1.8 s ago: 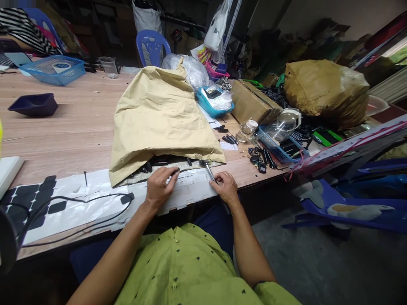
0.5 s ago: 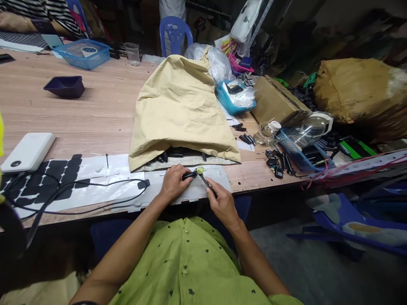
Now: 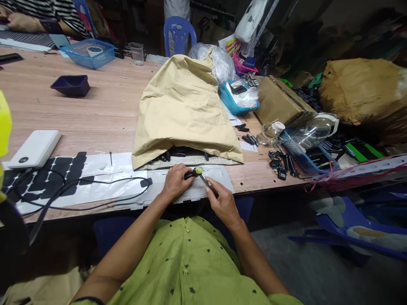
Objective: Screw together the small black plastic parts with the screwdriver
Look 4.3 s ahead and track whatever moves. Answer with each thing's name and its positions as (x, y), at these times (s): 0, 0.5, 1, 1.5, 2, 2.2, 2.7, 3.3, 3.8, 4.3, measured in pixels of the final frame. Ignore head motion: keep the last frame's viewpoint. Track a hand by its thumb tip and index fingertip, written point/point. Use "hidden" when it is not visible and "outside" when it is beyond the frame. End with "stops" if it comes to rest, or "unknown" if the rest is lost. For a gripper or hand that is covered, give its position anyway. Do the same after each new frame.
small hammer with yellow-green tip: (205, 181) (221, 170) (219, 169) (218, 169) (217, 169) (218, 169) (209, 179) (199, 181) (220, 170) (219, 170)
small black plastic part: (191, 174) (193, 173) (198, 199) hidden hidden hidden hidden hidden hidden hidden
small black plastic part: hidden hidden hidden hidden (187, 157) (195, 172) (193, 173) (194, 173) stops
left hand: (190, 177)/(193, 174) (188, 171)/(190, 177) (194, 197)/(194, 198) (186, 180)/(191, 177) (183, 161)/(186, 158) (192, 174)/(193, 171) (191, 175)/(192, 172) (191, 175)/(193, 173) (192, 175)/(194, 173) (192, 174)/(193, 177)
right hand: (207, 187)/(202, 177) (223, 174)/(219, 167) (221, 175)/(218, 167) (221, 174)/(217, 167) (220, 174)/(217, 167) (221, 173)/(217, 166) (212, 184)/(206, 175) (205, 186)/(197, 177) (224, 175)/(219, 168) (222, 176)/(218, 168)

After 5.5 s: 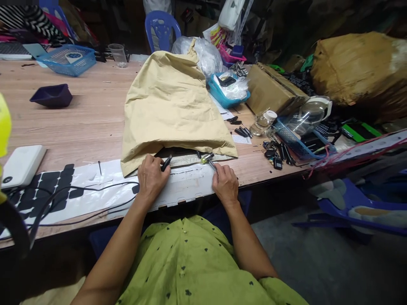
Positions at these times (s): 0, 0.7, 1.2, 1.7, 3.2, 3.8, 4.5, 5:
small hammer with yellow-green tip: (213, 166) (208, 174) (202, 177) (214, 166) (212, 167) (210, 168) (211, 175) (202, 175)
small black plastic part: (166, 164) (188, 171) (188, 171) (191, 172) hidden hidden hidden hidden
small black plastic part: hidden (155, 162) (155, 162) (155, 162) (152, 162) (153, 176) (188, 172) (187, 173)
left hand: (168, 165)/(166, 165) (189, 174)/(189, 170) (189, 174)/(190, 171) (189, 175)/(190, 171) (155, 162)/(150, 166) (152, 180)/(152, 178) (183, 175)/(185, 172) (185, 176)/(187, 173)
right hand: (217, 172)/(213, 164) (211, 179)/(205, 171) (205, 183)/(197, 174) (217, 171)/(211, 165) (216, 172)/(212, 165) (215, 172)/(210, 166) (213, 181)/(207, 173) (204, 182)/(196, 170)

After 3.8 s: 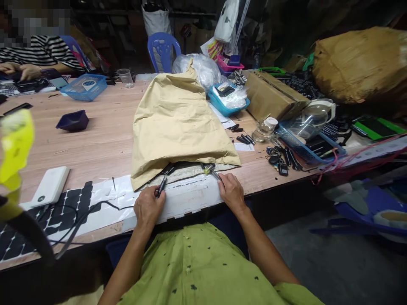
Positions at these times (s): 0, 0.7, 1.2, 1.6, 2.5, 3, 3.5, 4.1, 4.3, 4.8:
small hammer with yellow-green tip: (216, 176) (217, 184) (207, 184) (202, 187) (214, 178) (214, 178) (213, 179) (209, 183) (206, 183) (203, 183)
small black plastic part: (161, 187) (193, 182) (192, 182) (191, 182) hidden hidden hidden hidden hidden hidden
small black plastic part: hidden hidden hidden hidden hidden hidden (174, 170) (188, 181) stops
left hand: (160, 191)/(160, 189) (189, 185)/(191, 181) (191, 185)/(193, 182) (191, 185)/(193, 181) (191, 218)/(195, 214) (188, 215)/(192, 212) (174, 173)/(174, 173) (188, 183)/(189, 180) (189, 183)/(190, 180) (191, 183)/(192, 181)
right hand: (220, 180)/(216, 174) (219, 190)/(213, 181) (210, 191)/(202, 180) (205, 192)/(195, 181) (220, 183)/(215, 176) (219, 184)/(214, 176) (217, 183)/(213, 176) (211, 186)/(205, 181) (209, 186)/(201, 178) (205, 188)/(196, 179)

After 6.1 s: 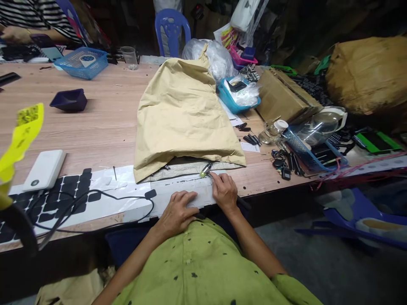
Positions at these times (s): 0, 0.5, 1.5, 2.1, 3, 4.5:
small hammer with yellow-green tip: (210, 175) (209, 175) (209, 175) (211, 174) (198, 181) (211, 173)
small black plastic part: hidden hidden (174, 177) (189, 177) (188, 176) hidden
left hand: (194, 215)/(196, 212) (195, 215)/(197, 212) (168, 181)/(170, 176) (189, 179)/(190, 176) (190, 181)/(191, 173) (184, 192)/(185, 193)
right hand: (215, 179)/(210, 173) (215, 180)/(210, 173) (214, 180)/(208, 172) (215, 178)/(209, 171) (202, 186)/(194, 177) (215, 177)/(211, 171)

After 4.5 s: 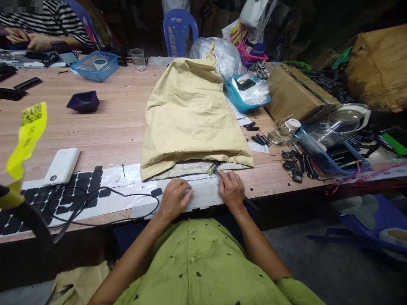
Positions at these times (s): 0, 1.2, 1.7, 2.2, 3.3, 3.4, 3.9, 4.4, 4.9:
left hand: (189, 191)/(190, 192) (174, 159)/(173, 157) (188, 178)/(191, 175) (192, 180)/(194, 176) (194, 180)/(196, 177) (194, 181)/(196, 177) (194, 217)/(198, 214) (194, 169)/(196, 164) (192, 174)/(193, 172)

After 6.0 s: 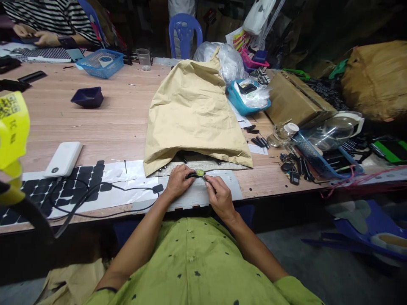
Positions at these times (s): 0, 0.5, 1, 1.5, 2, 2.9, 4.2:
small hammer with yellow-green tip: (205, 179) (215, 173) (217, 173) (208, 175) (207, 176) (207, 177) (214, 172)
small black plastic part: (193, 175) (196, 174) (201, 210) hidden hidden hidden hidden
small black plastic part: hidden hidden hidden hidden hidden (192, 174) (201, 214)
left hand: (192, 177)/(196, 174) (193, 177)/(197, 173) (194, 207)/(199, 204) (196, 197)/(196, 195) (179, 160)/(177, 157) (193, 176)/(195, 173) (196, 212)/(202, 210)
right hand: (208, 183)/(200, 176) (218, 177)/(212, 171) (219, 175)/(215, 170) (213, 180)/(209, 174) (211, 181)/(207, 174) (211, 180)/(204, 174) (218, 175)/(214, 169)

